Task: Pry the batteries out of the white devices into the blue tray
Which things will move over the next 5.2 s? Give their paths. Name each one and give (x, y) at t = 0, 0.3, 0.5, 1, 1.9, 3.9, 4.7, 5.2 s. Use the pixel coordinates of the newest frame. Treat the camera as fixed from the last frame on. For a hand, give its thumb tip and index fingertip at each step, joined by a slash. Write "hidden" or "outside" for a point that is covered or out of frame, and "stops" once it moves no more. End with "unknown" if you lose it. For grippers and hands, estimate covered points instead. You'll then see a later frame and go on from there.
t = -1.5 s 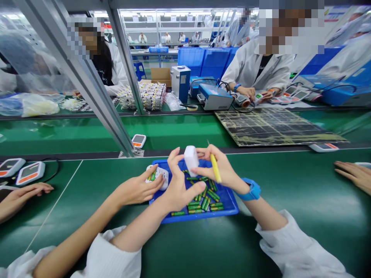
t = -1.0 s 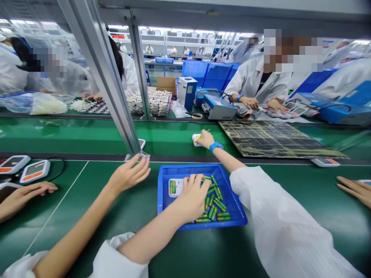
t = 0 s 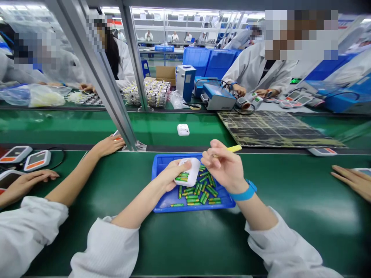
yellow pry tool: (228, 151) (217, 161) (215, 164) (209, 172) (216, 171) (197, 127) (200, 151) (227, 150)
white device: (188, 171) (191, 171) (189, 166) (184, 163) (183, 163) (192, 128) (177, 131) (177, 131)
white device: hidden (123, 130) (123, 130) (123, 130) (123, 130) (123, 130) (182, 180) (190, 168)
left hand: (196, 162)/(193, 166) (197, 164)/(187, 161) (194, 161)/(187, 158) (193, 163)/(186, 156) (187, 158)/(177, 154) (180, 179)/(189, 174) (180, 183)/(183, 167) (193, 162)/(191, 160)
right hand: (209, 146)/(214, 149) (190, 165)/(201, 166) (188, 167)/(200, 169) (191, 171)/(198, 173) (195, 169)/(204, 173) (193, 123)/(200, 126) (190, 146)/(194, 152) (215, 145)/(216, 147)

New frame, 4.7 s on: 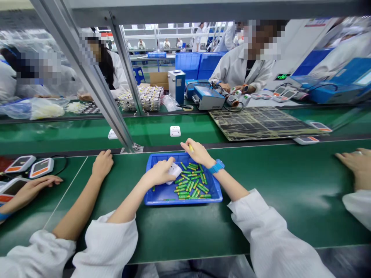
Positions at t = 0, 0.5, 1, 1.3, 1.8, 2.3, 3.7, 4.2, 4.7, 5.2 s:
yellow pry tool: (191, 148) (211, 143) (206, 165) (207, 165) (195, 182) (211, 166) (187, 160) (192, 126) (189, 127) (205, 137)
white device: (173, 172) (177, 161) (178, 160) (177, 159) (175, 161) (177, 161) (174, 152) (190, 126) (185, 127) (177, 123)
left hand: (175, 178)/(177, 164) (183, 156)/(182, 155) (184, 160)/(180, 153) (185, 161)/(180, 153) (184, 168)/(178, 158) (183, 164)/(179, 154) (178, 156)/(174, 148) (182, 170)/(181, 155) (186, 176)/(187, 160) (181, 201)/(194, 199)
right hand: (181, 144)/(186, 149) (200, 140)/(202, 142) (185, 165)/(195, 166) (185, 165)/(195, 167) (184, 172)/(188, 176) (192, 166)/(200, 169) (173, 164)/(184, 157) (188, 126)/(194, 125) (186, 123)/(190, 126) (200, 130)/(200, 136)

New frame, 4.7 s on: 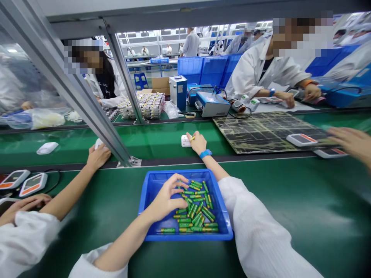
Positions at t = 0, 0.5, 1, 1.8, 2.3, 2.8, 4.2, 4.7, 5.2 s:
yellow pry tool: (192, 137) (209, 155) (207, 173) stops
white device: (186, 141) (174, 150) stops
left hand: (187, 206)/(188, 185) (181, 235)/(198, 233) (172, 213)/(185, 214) (165, 222)/(174, 221) (193, 233)/(200, 224) (180, 205)/(183, 200) (179, 209)/(184, 205) (180, 210)/(180, 204) (184, 213)/(180, 214)
right hand: (188, 134)/(192, 137) (204, 145)/(203, 155) (196, 167)/(197, 175) (193, 171)/(196, 178) stops

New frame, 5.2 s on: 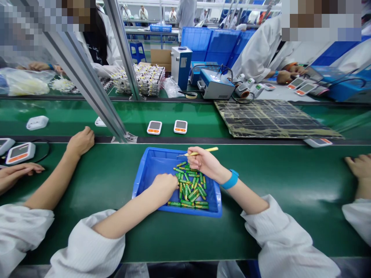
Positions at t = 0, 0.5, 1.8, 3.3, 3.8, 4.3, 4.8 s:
left hand: (177, 186)/(173, 187) (176, 181)/(174, 183) (175, 185)/(172, 191) (126, 145)/(128, 141) (176, 188)/(183, 178) (170, 183)/(175, 170) (171, 183)/(180, 177)

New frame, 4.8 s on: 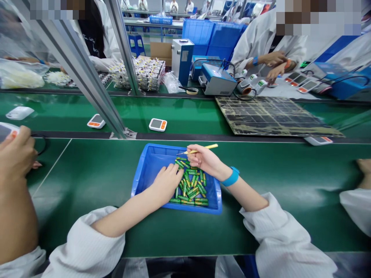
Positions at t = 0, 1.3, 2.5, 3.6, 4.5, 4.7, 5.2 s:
yellow pry tool: (201, 149) (201, 149) (205, 147) (207, 173) (202, 201) (206, 172) (216, 170)
white device: (7, 133) (7, 133) hidden (174, 168) (171, 169) stops
right hand: (188, 146)/(190, 152) (188, 146)/(190, 152) (196, 138)/(191, 145) (184, 174)/(192, 174) (185, 179)/(190, 187) (192, 167)/(198, 174) (193, 173)/(202, 174)

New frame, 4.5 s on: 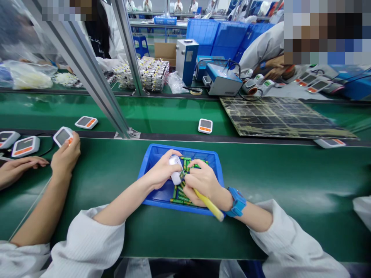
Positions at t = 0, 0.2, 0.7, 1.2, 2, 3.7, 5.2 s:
yellow pry tool: (206, 202) (210, 174) (220, 172) (222, 176) (220, 165) (222, 131) (167, 179)
white device: (176, 170) (177, 173) (176, 172) (177, 172) (175, 168) (202, 130) (170, 116)
white device: (63, 137) (63, 137) (63, 137) (63, 137) (63, 137) (63, 137) (159, 171)
left hand: (181, 170)/(180, 156) (182, 171)/(182, 156) (132, 177)/(137, 159) (171, 166)/(173, 154) (178, 163)/(176, 153) (76, 149)/(86, 140) (103, 160)/(114, 150)
right hand: (188, 180)/(194, 189) (196, 168)/(202, 175) (197, 174)/(206, 175) (196, 176)/(206, 179) (193, 170)/(204, 169) (202, 127)/(218, 126) (162, 184)/(164, 172)

